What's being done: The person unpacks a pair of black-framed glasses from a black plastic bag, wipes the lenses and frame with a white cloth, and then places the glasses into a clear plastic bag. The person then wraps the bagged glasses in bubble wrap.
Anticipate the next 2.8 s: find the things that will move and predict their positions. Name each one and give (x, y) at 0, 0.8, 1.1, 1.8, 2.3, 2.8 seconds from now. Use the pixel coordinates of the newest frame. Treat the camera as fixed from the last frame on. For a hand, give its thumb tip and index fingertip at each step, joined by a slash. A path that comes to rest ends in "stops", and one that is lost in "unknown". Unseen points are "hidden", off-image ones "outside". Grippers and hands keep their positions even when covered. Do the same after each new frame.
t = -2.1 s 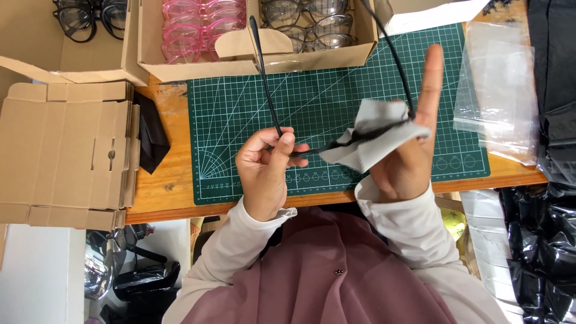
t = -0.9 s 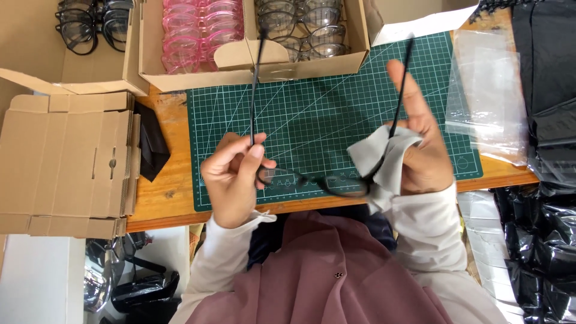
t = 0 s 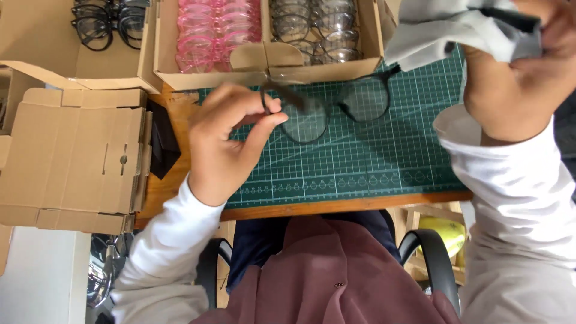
black-framed glasses: (333, 102) (313, 68) (314, 67) (321, 74) (325, 80) (330, 88)
white cleaning cloth: (459, 31) (394, 63) (369, 57) (364, 67) (396, 58) (432, 50)
left hand: (282, 114)/(277, 112) (261, 90)/(271, 86) (262, 91)/(270, 90) (272, 98)/(275, 95) (283, 107)/(284, 104) (284, 112)/(290, 111)
right hand: (459, 22)/(494, 11) (414, 90)/(480, 19) (389, 76)/(430, 11) (385, 75)/(435, 15) (414, 62)/(452, 17) (442, 57)/(502, 42)

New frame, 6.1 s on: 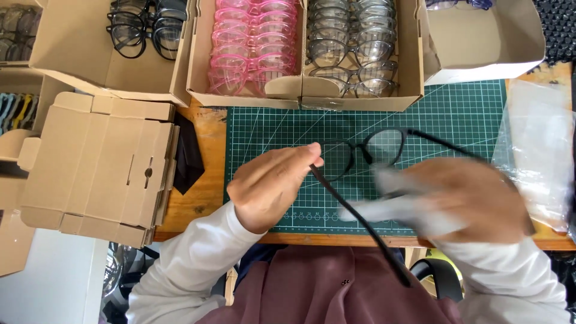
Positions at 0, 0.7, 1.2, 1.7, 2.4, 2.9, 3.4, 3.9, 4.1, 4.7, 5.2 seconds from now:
black-framed glasses: (358, 147) (339, 122) (353, 121) (357, 113) (369, 154) (380, 143) (372, 152) (367, 133) (370, 134) (371, 135) (371, 155)
white cleaning cloth: (400, 202) (389, 143) stops
left hand: (312, 158)/(310, 151) (281, 131)/(273, 124) (295, 126)/(297, 119) (293, 117)/(302, 116) (297, 142)/(308, 117) (297, 137)/(310, 112) (302, 137)/(306, 118) (305, 137)/(306, 129) (306, 136)/(310, 132) (316, 148)/(322, 141) (330, 158)/(336, 155)
right hand: (420, 228)/(401, 187) (388, 152)/(394, 109) (409, 139)/(421, 126) (413, 133)/(428, 128) (434, 119)/(433, 99) (445, 110)/(437, 90) (443, 115)/(450, 82) (448, 113)/(481, 103) (447, 127)/(455, 113) (409, 129)/(390, 126) (383, 163)/(372, 132)

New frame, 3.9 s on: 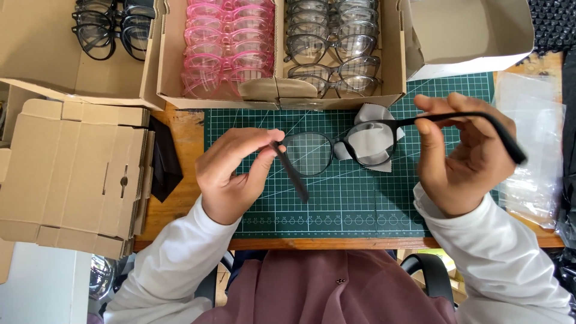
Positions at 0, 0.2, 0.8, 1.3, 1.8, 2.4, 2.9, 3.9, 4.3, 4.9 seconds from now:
black-framed glasses: (339, 140) (342, 142) (344, 142) (345, 163) (396, 176) (502, 219) (497, 215) (523, 187) (424, 114) (384, 134)
clear plastic bag: (531, 137) (531, 137) (531, 137) (531, 137) (531, 137) (531, 137) (513, 135) (383, 129) (296, 175) (280, 177)
left hand: (275, 145)/(274, 138) (277, 144)/(278, 141) (288, 156)/(292, 150) (303, 167)/(307, 165) (349, 164)/(365, 166) (500, 155)/(539, 167) (486, 163)/(484, 170) (400, 106)/(404, 103) (317, 158)/(303, 141) (312, 159)/(304, 137)
right hand: (425, 116)/(457, 107) (422, 133)/(429, 119) (384, 134)/(364, 132) (359, 169)/(346, 138) (423, 217)/(425, 154) (503, 227)/(518, 214) (490, 219)/(509, 207) outside (444, 113)/(463, 85) (388, 148)/(408, 109)

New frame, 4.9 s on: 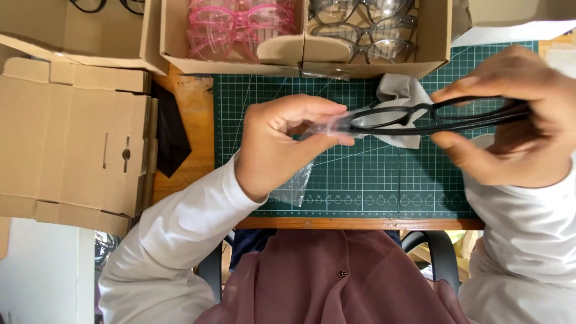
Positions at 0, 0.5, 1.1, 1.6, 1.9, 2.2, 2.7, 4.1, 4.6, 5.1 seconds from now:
black-framed glasses: (432, 112) (388, 104) (340, 169) (339, 174) (341, 177) (342, 170) (357, 235) (537, 147) (533, 142) (568, 183)
clear plastic bag: (306, 157) (325, 162) (336, 173) (338, 166) (347, 168) (341, 163) (341, 229) (520, 136) (513, 131) (570, 180)
left hand: (347, 139)/(341, 114) (356, 143)/(354, 105) (364, 156)/(362, 122) (352, 139)/(360, 113) (351, 139)/(352, 129) (328, 120)/(330, 108) (345, 145)/(374, 132) unknown
right hand: (434, 128)/(469, 83) (473, 82)/(511, 47) (368, 145)/(370, 136) (364, 135)/(369, 121) (369, 132)/(387, 111) (369, 132)/(348, 127) (384, 179)/(398, 171) (530, 183)/(565, 152) (525, 176)/(558, 149) (539, 210)/(561, 198)

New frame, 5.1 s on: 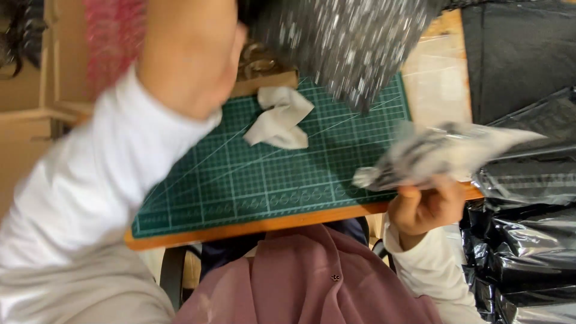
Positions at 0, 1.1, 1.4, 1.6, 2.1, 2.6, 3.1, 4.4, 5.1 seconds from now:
black-framed glasses: (428, 157) (247, 211) (236, 192) (234, 186) (238, 208) (235, 206) (237, 206) hidden hidden
clear plastic bag: (441, 155) (247, 211) (236, 192) (234, 186) (240, 208) (235, 206) (239, 207) (230, 187) hidden
black bubble wrap sheet: hidden (252, 153) (249, 138) (241, 140) (244, 139) (238, 140) (238, 145) (228, 150) (236, 156)
right hand: (410, 186)/(430, 172) (277, 212)/(259, 199) (280, 193)/(267, 179) (268, 184)/(248, 174) (258, 193)/(247, 190) (260, 235)/(254, 207) (270, 228)/(262, 202) (247, 192)/(261, 177) (261, 228)/(261, 192)

